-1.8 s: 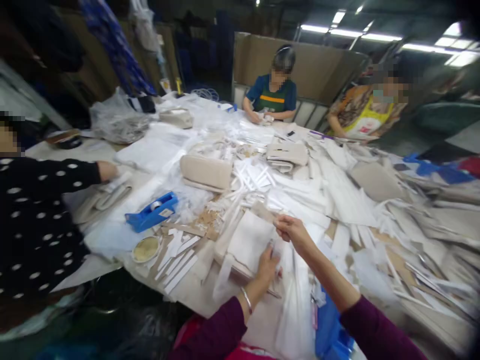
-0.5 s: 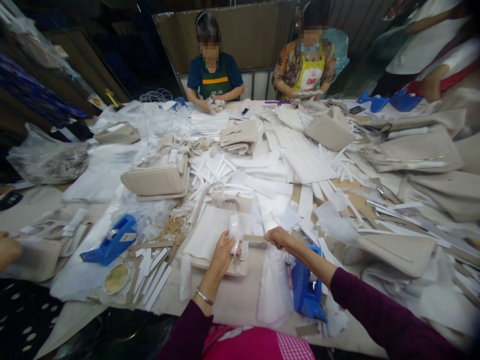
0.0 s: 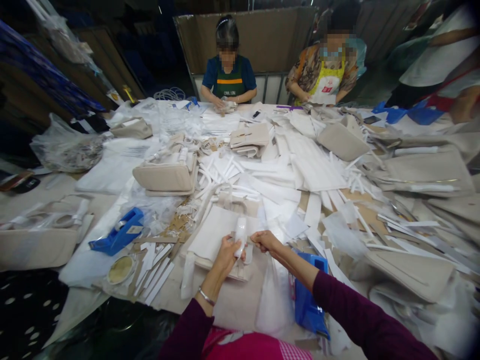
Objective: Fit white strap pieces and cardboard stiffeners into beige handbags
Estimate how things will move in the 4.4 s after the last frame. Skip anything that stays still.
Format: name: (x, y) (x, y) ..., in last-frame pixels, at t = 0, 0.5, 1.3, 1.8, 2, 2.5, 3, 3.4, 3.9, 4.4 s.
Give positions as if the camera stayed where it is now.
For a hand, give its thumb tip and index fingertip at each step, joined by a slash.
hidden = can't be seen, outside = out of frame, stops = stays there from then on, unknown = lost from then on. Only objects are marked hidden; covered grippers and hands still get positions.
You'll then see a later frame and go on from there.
white wrapped strap piece: (241, 233) (241, 236) (239, 246) (239, 248) (239, 248) (240, 247) (239, 241) (241, 228) stops
brown cardboard strip: (251, 240) (252, 239) (233, 236) hidden hidden hidden hidden hidden hidden hidden
right hand: (254, 240)/(255, 242) (257, 246)/(251, 237) (237, 234)/(236, 236) (238, 234)/(232, 238) (234, 235)/(230, 238) (236, 238)/(236, 243) (255, 237)/(235, 234) (330, 288)/(324, 276) (329, 317)/(336, 314) (323, 355)/outside

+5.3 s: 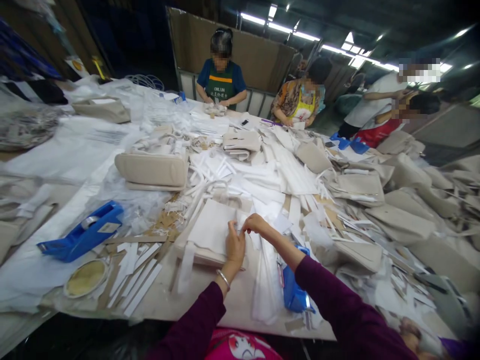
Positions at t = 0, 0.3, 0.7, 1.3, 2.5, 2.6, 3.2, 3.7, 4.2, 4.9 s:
white wrapped strap piece: (240, 223) (241, 224) (241, 224) (241, 222) (261, 225) stops
white wrapped strap piece: (185, 268) (185, 268) (185, 268) (185, 268) (185, 268) (185, 268) (185, 206) (198, 223) (235, 238) (263, 249)
left hand: (243, 230)/(238, 224) (243, 231)/(239, 227) (244, 229)/(241, 229) (244, 228)/(241, 224) (192, 218)/(190, 216) (190, 217)/(189, 217) (183, 209)/(184, 211) (194, 240)/(198, 237) (229, 217)/(229, 214) (255, 235)/(254, 224)
right hand: (243, 230)/(246, 231) (246, 234)/(248, 233) (246, 234)/(246, 225) (242, 226)/(243, 221) (274, 229)/(270, 231) (274, 224)/(273, 222) (181, 204)/(181, 207) (197, 190)/(195, 182) (246, 242)/(236, 260) (258, 245)/(248, 242)

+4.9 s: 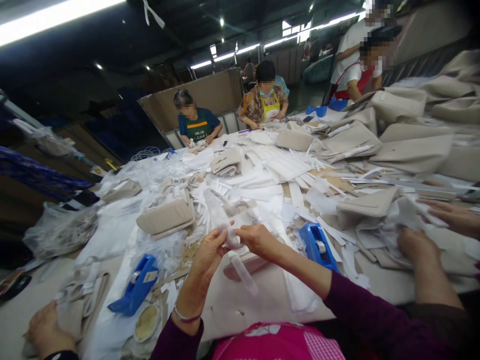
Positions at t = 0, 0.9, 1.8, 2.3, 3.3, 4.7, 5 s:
white wrapped strap piece: (233, 238) (237, 229) (243, 231) (238, 222) (221, 224) (225, 212) (230, 211)
left hand: (228, 230)/(232, 223) (235, 229)/(234, 220) (233, 225)/(240, 216) (231, 221)/(239, 215) (225, 223)/(234, 223) (230, 215)/(236, 220) (234, 216)/(237, 219)
right hand: (243, 238)/(235, 239) (238, 237)/(240, 242) (250, 244)/(243, 248) (242, 239)/(237, 244) (235, 246)/(233, 247) (235, 235)/(230, 234) (235, 235)/(233, 232)

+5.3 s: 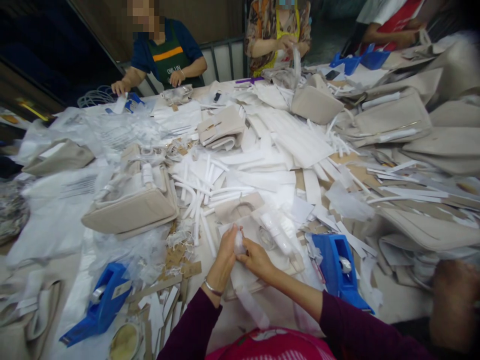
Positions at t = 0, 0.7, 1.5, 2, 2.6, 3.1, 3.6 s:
white wrapped strap piece: (239, 241) (241, 250) (233, 248) (237, 249) (234, 250) stops
left hand: (235, 223)/(239, 227) (230, 320)/(252, 304) (235, 267)/(233, 261) (240, 263)/(241, 254) (236, 263)/(237, 251) (230, 253)/(237, 247) (232, 259)/(238, 251)
right hand: (240, 255)/(239, 252) (239, 252)/(244, 254) (238, 261)/(239, 261) (243, 260)/(237, 258) (234, 246)/(238, 246) (232, 245)/(235, 245) (229, 244)/(235, 242)

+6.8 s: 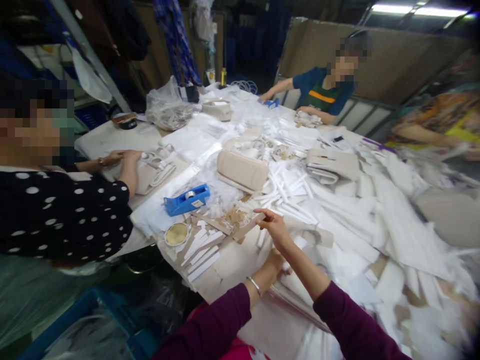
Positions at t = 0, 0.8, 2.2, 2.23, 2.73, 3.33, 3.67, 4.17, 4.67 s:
brown cardboard strip: (248, 227) (313, 266) (307, 254) (307, 255) (310, 256) (306, 258) stops
left hand: (291, 249)/(293, 254) (305, 255)/(298, 252) (300, 254)/(291, 256) stops
right hand: (257, 222)/(257, 216) (326, 279)/(324, 275) (313, 260)/(309, 256) (313, 260)/(309, 256) (314, 257)/(310, 255) (310, 258)/(317, 257) (307, 255)/(314, 257) (309, 262)/(308, 264) (310, 262)/(311, 265)

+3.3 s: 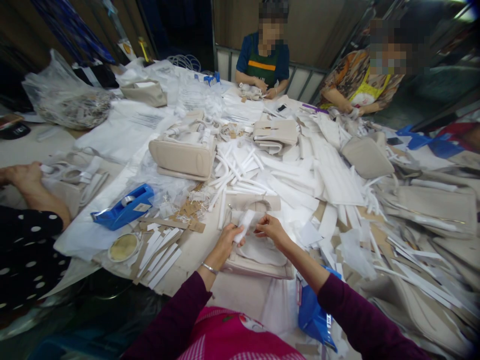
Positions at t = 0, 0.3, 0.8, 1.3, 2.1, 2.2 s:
white wrapped strap piece: (245, 226) (244, 226) (244, 226) (244, 227) (236, 236) (241, 229)
brown cardboard strip: (253, 228) (254, 228) (253, 230) (253, 231) (223, 218) (246, 219)
right hand: (256, 227)/(261, 224) (254, 226)/(260, 225) (259, 230)/(258, 233) (258, 230)/(258, 233) (230, 224)/(224, 222) (249, 219)/(242, 217)

